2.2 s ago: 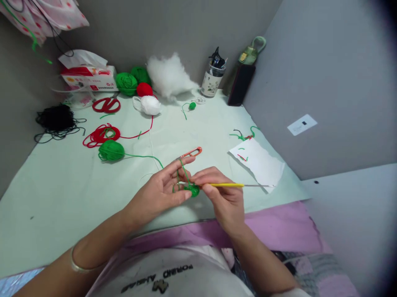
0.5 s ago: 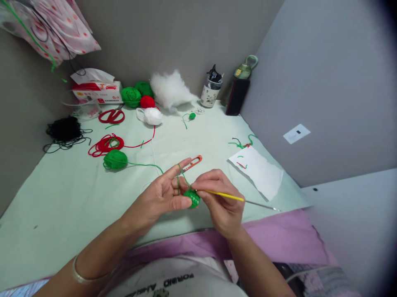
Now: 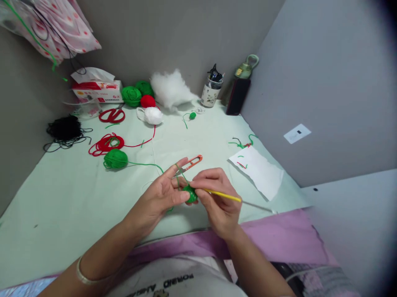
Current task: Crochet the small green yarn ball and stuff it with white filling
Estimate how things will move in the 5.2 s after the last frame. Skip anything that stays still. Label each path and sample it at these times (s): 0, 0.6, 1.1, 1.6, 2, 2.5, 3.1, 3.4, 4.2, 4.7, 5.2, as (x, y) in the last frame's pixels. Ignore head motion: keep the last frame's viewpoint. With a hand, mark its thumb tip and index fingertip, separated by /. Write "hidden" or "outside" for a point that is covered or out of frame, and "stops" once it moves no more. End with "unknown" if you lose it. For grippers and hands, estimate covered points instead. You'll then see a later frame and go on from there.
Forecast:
yellow-handled crochet hook: (226, 196) (238, 178) (229, 185) (232, 176) (227, 192) (210, 239) (241, 184) (228, 202) (236, 177) (236, 181) (232, 182)
left hand: (193, 191)/(190, 159) (187, 183)/(194, 163) (198, 199)/(193, 164) (193, 197)/(195, 164) (189, 199)/(192, 166) (196, 198)/(191, 167) (191, 202)/(193, 170) (196, 197)/(193, 168) (192, 196)/(197, 178) (194, 201)/(198, 176) (196, 205)/(198, 176)
right hand: (196, 191)/(188, 183) (220, 177)/(213, 177) (206, 185)/(199, 184) (213, 182)/(203, 185) (202, 194)/(192, 196) (191, 205)/(180, 210) (221, 185)/(214, 185) (202, 191)/(193, 187) (223, 178)/(215, 180) (219, 182)/(211, 184) (217, 183)/(210, 186)

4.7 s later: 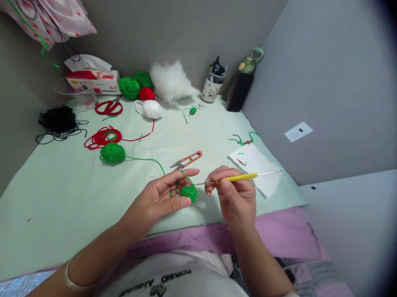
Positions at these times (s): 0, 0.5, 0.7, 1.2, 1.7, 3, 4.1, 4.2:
yellow-handled crochet hook: (238, 177) (234, 179) (235, 180) (234, 201) (230, 203) (237, 190) (243, 198) (237, 201)
left hand: (193, 198)/(198, 172) (195, 201)/(199, 172) (196, 201)/(197, 171) (195, 195)/(193, 172) (193, 191)/(189, 165) (195, 197)/(197, 178) (193, 195)/(193, 178) (195, 200)/(194, 170)
right hand: (220, 179)/(212, 180) (218, 179)/(211, 182) (218, 180)/(211, 181) (209, 190)/(202, 186) (206, 191)/(200, 187) (210, 182)/(203, 181) (214, 190)/(205, 187) (209, 192)/(200, 189)

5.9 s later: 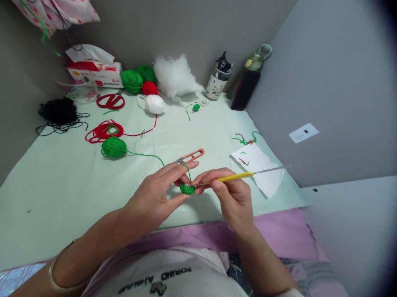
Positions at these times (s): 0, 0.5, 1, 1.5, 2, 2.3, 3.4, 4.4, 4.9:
yellow-handled crochet hook: (234, 177) (223, 186) (226, 204) (224, 167) (230, 175) (219, 186) (213, 232) (241, 186) (233, 180)
small green crocheted ball: (187, 189) (185, 191) (186, 187) (187, 190) (186, 191) (183, 191) (194, 191) (185, 197) (183, 200)
left hand: (186, 189)/(190, 187) (183, 188)/(193, 182) (182, 187)/(195, 178) (181, 188)/(193, 188) (182, 189)/(190, 192) (181, 189)/(196, 182) (196, 187)/(198, 171) (190, 199)/(200, 175) (187, 188)/(206, 179)
right hand: (211, 180)/(201, 184) (199, 189)/(190, 192) (200, 193)/(190, 193) (213, 170)/(206, 178) (207, 181)/(197, 187) (197, 192)/(187, 195) (197, 201)/(186, 205) (219, 187)/(212, 188) (218, 181)/(211, 185)

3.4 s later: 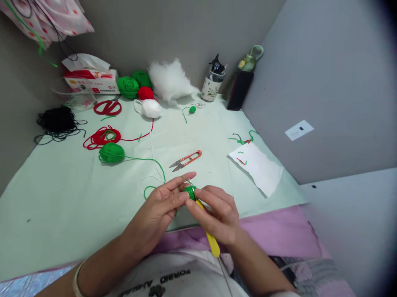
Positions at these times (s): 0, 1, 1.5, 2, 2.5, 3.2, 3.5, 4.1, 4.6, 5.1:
yellow-handled crochet hook: (210, 233) (235, 186) (227, 180) (236, 184) (234, 176) (219, 174) (224, 167) (214, 169) (205, 164) (203, 164)
small green crocheted ball: (190, 193) (181, 199) (178, 202) (189, 184) (194, 180) (184, 183) (190, 182) (184, 179) (180, 175) (179, 175)
left hand: (192, 189)/(194, 173) (186, 201)/(195, 177) (182, 190)/(202, 180) (199, 191)/(197, 158) (199, 185)/(197, 153) (196, 185)/(188, 149) (187, 182)/(191, 153) (191, 181)/(190, 155) (190, 178)/(187, 167) (186, 172)/(184, 159)
right hand: (194, 203)/(182, 207) (214, 188)/(207, 190) (213, 182)/(206, 186) (206, 180)/(197, 179) (206, 172)/(199, 172) (194, 178)/(190, 175) (205, 170)/(200, 171) (193, 170)/(187, 172) (185, 166)/(177, 166) (184, 161)/(177, 160)

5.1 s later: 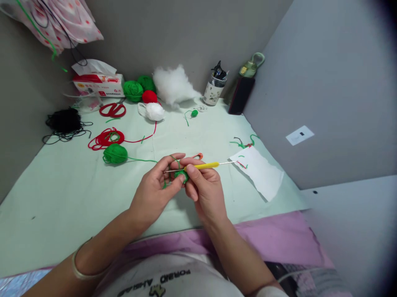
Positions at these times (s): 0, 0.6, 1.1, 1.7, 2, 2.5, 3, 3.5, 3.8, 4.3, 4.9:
yellow-handled crochet hook: (204, 167) (206, 179) (213, 177) (213, 171) (215, 171) (222, 168) (225, 169) (228, 167) (231, 170) (224, 209) (206, 230)
small green crocheted ball: (181, 177) (178, 181) (181, 183) (182, 189) (181, 191) (186, 180) (186, 185) (188, 188) (187, 189) (184, 187) (191, 187)
left hand: (188, 174)/(186, 161) (184, 175)/(189, 164) (186, 178)/(193, 163) (187, 180)/(197, 168) (188, 178)/(198, 169) (190, 188)/(179, 149) (192, 187)/(190, 162) (191, 191)/(193, 169) (187, 191)/(192, 177) (187, 190)/(191, 165) (191, 183)/(187, 161)
right hand: (187, 163)/(180, 163) (190, 173)/(180, 170) (195, 176)/(188, 173) (203, 170)/(194, 173) (207, 170)/(198, 176) (214, 165)/(206, 168) (213, 169)/(204, 173) (216, 171)/(207, 176) (212, 175)/(203, 179) (199, 196)/(186, 195) (194, 198)/(180, 201)

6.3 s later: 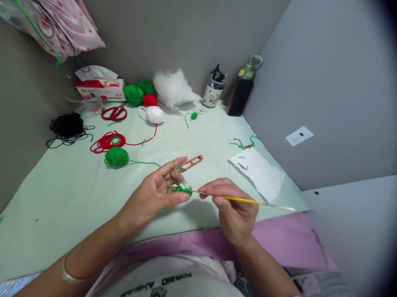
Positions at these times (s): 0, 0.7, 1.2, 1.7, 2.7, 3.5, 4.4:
yellow-handled crochet hook: (242, 200) (228, 182) (230, 199) (222, 184) (230, 181) (228, 208) (228, 194)
small green crocheted ball: (184, 191) (184, 204) (189, 190) (188, 196) (184, 195) stops
left hand: (190, 194)/(188, 158) (187, 197)/(198, 173) (196, 195)/(189, 156) (197, 199)/(194, 163) (195, 201)/(188, 156) (190, 195)/(183, 158) (185, 198)/(197, 175)
right hand: (213, 195)/(208, 192) (218, 183)/(211, 191) (202, 192)/(193, 188) (201, 184)/(193, 185) (211, 185)/(199, 190) (199, 197)/(187, 195) (202, 199)/(191, 200)

